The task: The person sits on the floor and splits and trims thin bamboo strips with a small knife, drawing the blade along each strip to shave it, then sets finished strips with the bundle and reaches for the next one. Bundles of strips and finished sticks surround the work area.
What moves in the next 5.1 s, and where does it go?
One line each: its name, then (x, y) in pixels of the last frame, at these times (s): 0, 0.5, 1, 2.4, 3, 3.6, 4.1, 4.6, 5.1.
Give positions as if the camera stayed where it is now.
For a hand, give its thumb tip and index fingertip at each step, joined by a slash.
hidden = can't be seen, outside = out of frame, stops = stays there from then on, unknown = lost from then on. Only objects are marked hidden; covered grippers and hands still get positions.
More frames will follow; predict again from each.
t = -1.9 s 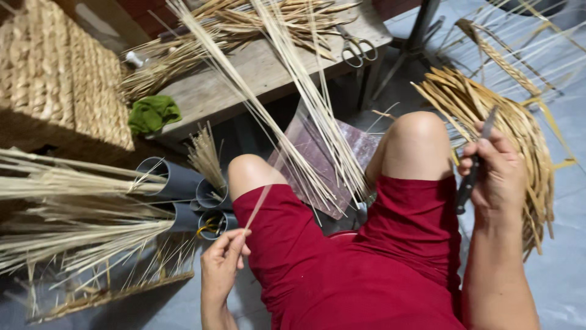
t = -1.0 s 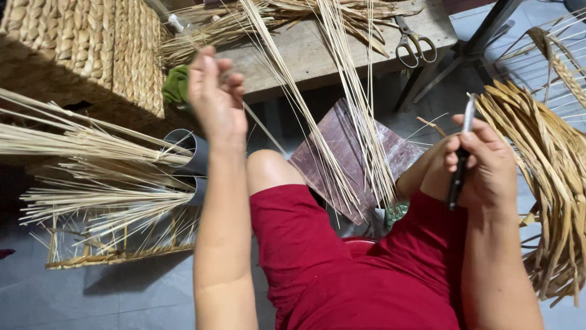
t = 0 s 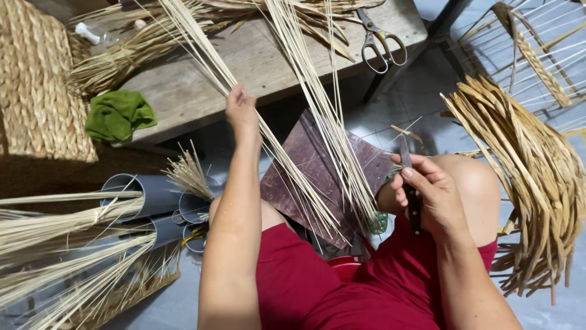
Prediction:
small black-handled knife: (410, 183) (417, 179) (423, 179) (440, 239) (443, 303) outside outside outside outside
thin bamboo strip: hidden hidden hidden (343, 152) outside outside outside outside outside
left hand: (253, 80)/(241, 68) (357, 101)/(356, 89) (366, 105)/(352, 107) (345, 116)/(348, 117) outside outside outside outside outside
right hand: (408, 171)/(398, 158) (414, 168)/(403, 156) (422, 168)/(408, 157) (432, 213)/(418, 199) (440, 293)/(423, 266) outside (466, 326)/(457, 302) (483, 323)/(475, 292) outside

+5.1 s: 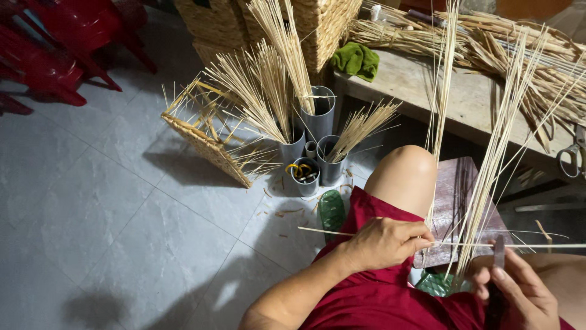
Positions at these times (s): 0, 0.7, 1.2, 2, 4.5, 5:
small black-handled knife: (497, 280) (478, 289) (464, 296) outside outside (477, 310)
thin bamboo strip: (485, 245) (482, 254) (512, 251) outside hidden hidden
left hand: (431, 244)/(429, 241) (383, 231)/(383, 231) (434, 259)/(432, 261) (363, 252)/(366, 257) unknown
right hand: (499, 276)/(493, 248) outside (463, 288)/(453, 263) outside outside (482, 309)/(473, 286)

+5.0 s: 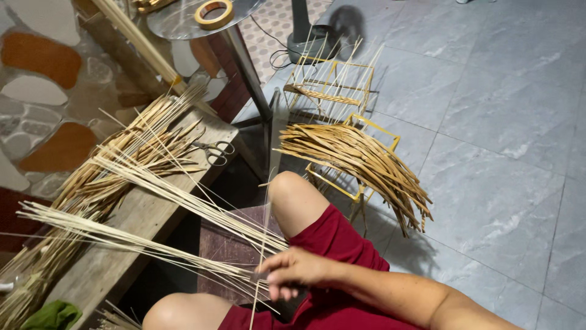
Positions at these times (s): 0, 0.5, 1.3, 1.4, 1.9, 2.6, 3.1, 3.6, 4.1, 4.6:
small black-handled knife: (275, 279) (307, 246) (261, 312) (276, 286) (262, 309) (295, 248) (281, 287) (279, 292) (286, 290) (286, 257)
thin bamboo strip: hidden (241, 229) (257, 196) (263, 194) (256, 196) (273, 223) (269, 205) (261, 219) (262, 219) (267, 206)
right hand: (272, 278)/(257, 275) (287, 238)/(270, 223) (260, 307)/(243, 306) (263, 285)/(248, 282) (263, 308)/(246, 308) (280, 245)/(270, 243) (276, 282)/(261, 280) (273, 294)/(260, 295) (276, 291)/(259, 286) (275, 251)/(261, 248)

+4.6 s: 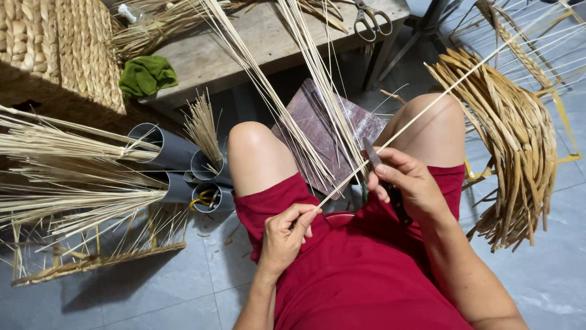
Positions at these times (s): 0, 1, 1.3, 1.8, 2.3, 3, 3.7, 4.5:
small black-handled knife: (385, 180) (347, 205) (399, 173) (382, 186) (390, 168) (375, 183) (377, 182) (391, 171)
thin bamboo strip: (412, 120) (401, 132) (388, 146) (373, 148) (363, 149) (376, 142) (351, 160) (332, 180)
left hand: (313, 212)/(318, 210) (314, 211)/(321, 210) (297, 218)/(302, 218) (294, 213)/(300, 211) (252, 214)/(244, 198) (296, 211)/(303, 209) (276, 222)/(284, 220) (282, 219)/(288, 216)
right hand: (381, 167)/(367, 153) (345, 204)/(329, 192) (395, 157)/(388, 146) (376, 169)/(364, 154) (388, 156)/(379, 137) (369, 168)/(358, 155) (370, 165)/(358, 151) (387, 157)/(377, 143)

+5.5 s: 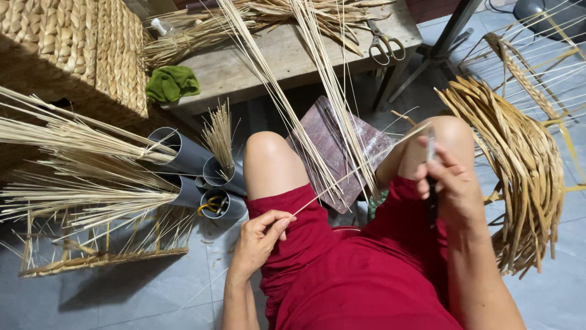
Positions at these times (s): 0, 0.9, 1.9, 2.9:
small black-handled knife: (431, 176) (428, 181) (362, 176) (375, 189)
thin bamboo strip: (307, 204) (297, 207) (340, 180) (351, 180)
left hand: (287, 220)/(292, 217) (281, 218)/(287, 216) (314, 202)/(318, 199) (311, 212)/(316, 210)
right hand: (431, 162)/(424, 140) (425, 167)/(416, 144) (355, 175)/(341, 155) (368, 183)/(356, 171)

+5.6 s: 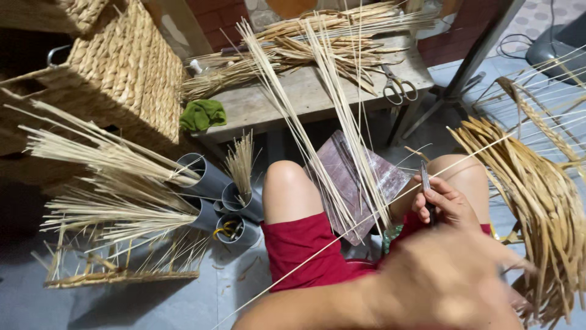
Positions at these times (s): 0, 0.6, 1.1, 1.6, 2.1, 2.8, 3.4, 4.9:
small black-handled knife: (428, 194) (380, 221) (464, 209) (384, 230) (424, 236) (373, 227) (360, 240) (408, 218)
thin bamboo strip: (371, 216) (365, 213) (338, 201) (377, 198) (352, 199) (383, 182) (405, 179) (434, 168)
right hand: (428, 190)/(417, 177) (383, 214)/(373, 204) (463, 190)/(455, 175) (376, 219)/(364, 207) (417, 220)/(406, 198) (368, 217)/(356, 205) (362, 233)/(349, 218) (401, 202)/(391, 192)

